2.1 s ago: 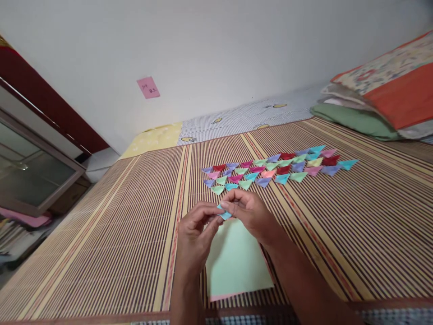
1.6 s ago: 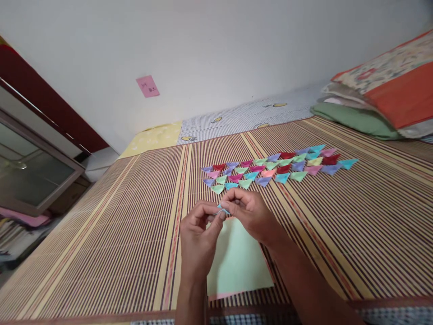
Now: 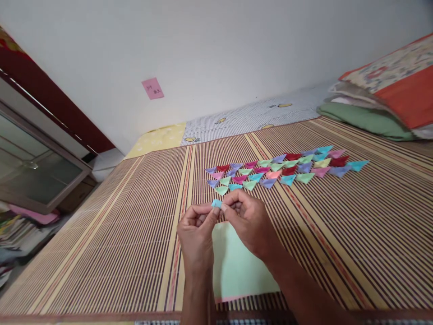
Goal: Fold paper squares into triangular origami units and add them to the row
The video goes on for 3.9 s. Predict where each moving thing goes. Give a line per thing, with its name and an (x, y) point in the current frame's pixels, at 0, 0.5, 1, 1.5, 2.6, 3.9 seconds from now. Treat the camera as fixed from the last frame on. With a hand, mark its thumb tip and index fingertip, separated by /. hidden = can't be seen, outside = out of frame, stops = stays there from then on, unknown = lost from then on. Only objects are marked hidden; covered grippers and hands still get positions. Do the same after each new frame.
left hand: (219, 208)/(212, 210) (219, 207)/(211, 210) (219, 206)/(219, 210) (219, 206)/(218, 210) (215, 204)/(216, 210) (207, 203)/(213, 207)

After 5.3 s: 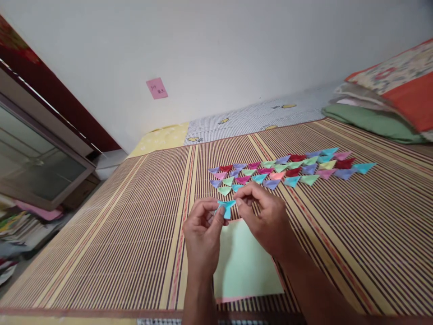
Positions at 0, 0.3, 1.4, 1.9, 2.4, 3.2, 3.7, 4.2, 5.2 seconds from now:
blue origami triangle unit: (227, 208) (225, 209) (234, 212) (235, 213) (230, 211) (228, 212) (222, 212) (224, 214) (233, 210)
left hand: (225, 207)/(224, 210) (227, 208)/(228, 210) (228, 208)/(232, 208) (228, 207)/(232, 209) (220, 204)/(224, 207) (225, 210)/(224, 208) (214, 209)/(214, 210) (225, 217)/(232, 217) (219, 204)/(213, 190)
right hand: (242, 199)/(238, 204) (242, 202)/(233, 208) (238, 202)/(232, 207) (237, 208)/(235, 215) (238, 207)/(238, 215) (238, 206)/(236, 215) (233, 212)/(229, 221) (233, 210)/(230, 218) (235, 207)/(230, 214)

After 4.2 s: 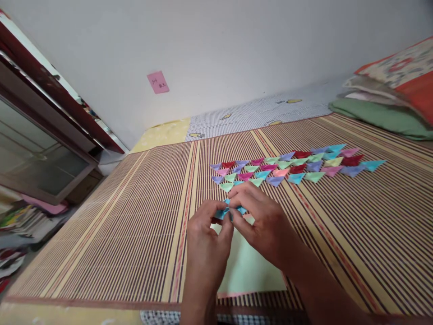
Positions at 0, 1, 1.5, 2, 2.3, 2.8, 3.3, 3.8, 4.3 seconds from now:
blue origami triangle unit: (227, 210) (236, 206) (229, 209) (230, 205) (225, 206) (227, 212) (228, 211) (230, 210) (224, 205)
left hand: (227, 213)/(234, 214) (221, 199)/(216, 186) (218, 193)/(234, 186) (227, 205)/(227, 186) (219, 201)/(225, 188) (221, 201)/(227, 197) (223, 201)/(230, 193) (227, 204)/(229, 196) (227, 203)/(231, 195)
right hand: (236, 206)/(233, 214) (238, 204)/(232, 210) (234, 204)/(229, 211) (234, 205)/(231, 209) (232, 207)/(229, 211) (231, 211)/(221, 209) (234, 211)/(228, 214) (236, 212)/(230, 214) (230, 207)/(226, 213)

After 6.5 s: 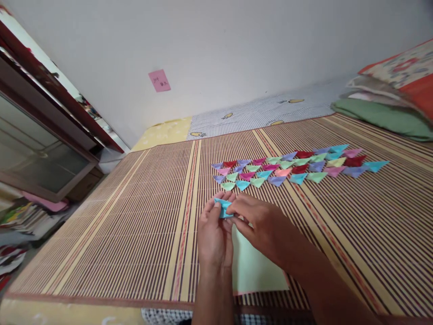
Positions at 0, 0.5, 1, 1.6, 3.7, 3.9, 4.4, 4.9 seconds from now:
blue origami triangle unit: (225, 209) (266, 180) (294, 169) (384, 186) (208, 172) stops
left hand: (221, 200)/(222, 194) (199, 196)/(203, 192) (191, 197)/(193, 193) (192, 197)/(194, 193) (187, 200)/(188, 196) stops
right hand: (237, 216)/(229, 221) (283, 185)/(276, 187) (310, 168)/(308, 176) (395, 186)/(400, 193) unknown

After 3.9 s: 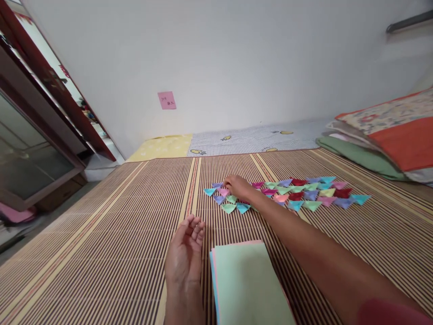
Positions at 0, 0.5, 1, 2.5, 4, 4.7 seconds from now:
light green paper square: (250, 284) (250, 284) (250, 284) (255, 251) outside hidden
left hand: (190, 220)/(192, 216) (189, 221)/(192, 217) (190, 220)/(192, 217) (188, 217)/(192, 214) outside unknown
right hand: (222, 189)/(221, 183) (225, 191)/(225, 185) (222, 189)/(222, 183) (272, 254)/(273, 267) outside unknown

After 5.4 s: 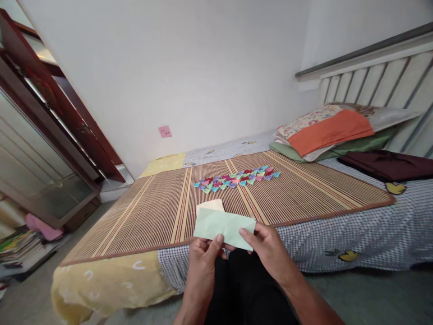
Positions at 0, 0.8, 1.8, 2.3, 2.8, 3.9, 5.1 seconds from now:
light green paper square: (225, 227) (237, 231) (234, 248) (239, 244) (238, 242) (236, 245) (238, 241)
left hand: (227, 233)/(229, 237) (203, 223)/(221, 226) (216, 236)/(215, 223) (222, 239)/(226, 231) (220, 240)/(224, 238) (221, 240)/(223, 235) (222, 242)/(227, 238)
right hand: (238, 228)/(238, 234) (258, 229)/(262, 241) (248, 233)/(256, 246) (255, 227)/(264, 243) (255, 226)/(263, 244) (248, 233)/(252, 241) (251, 227)/(250, 234)

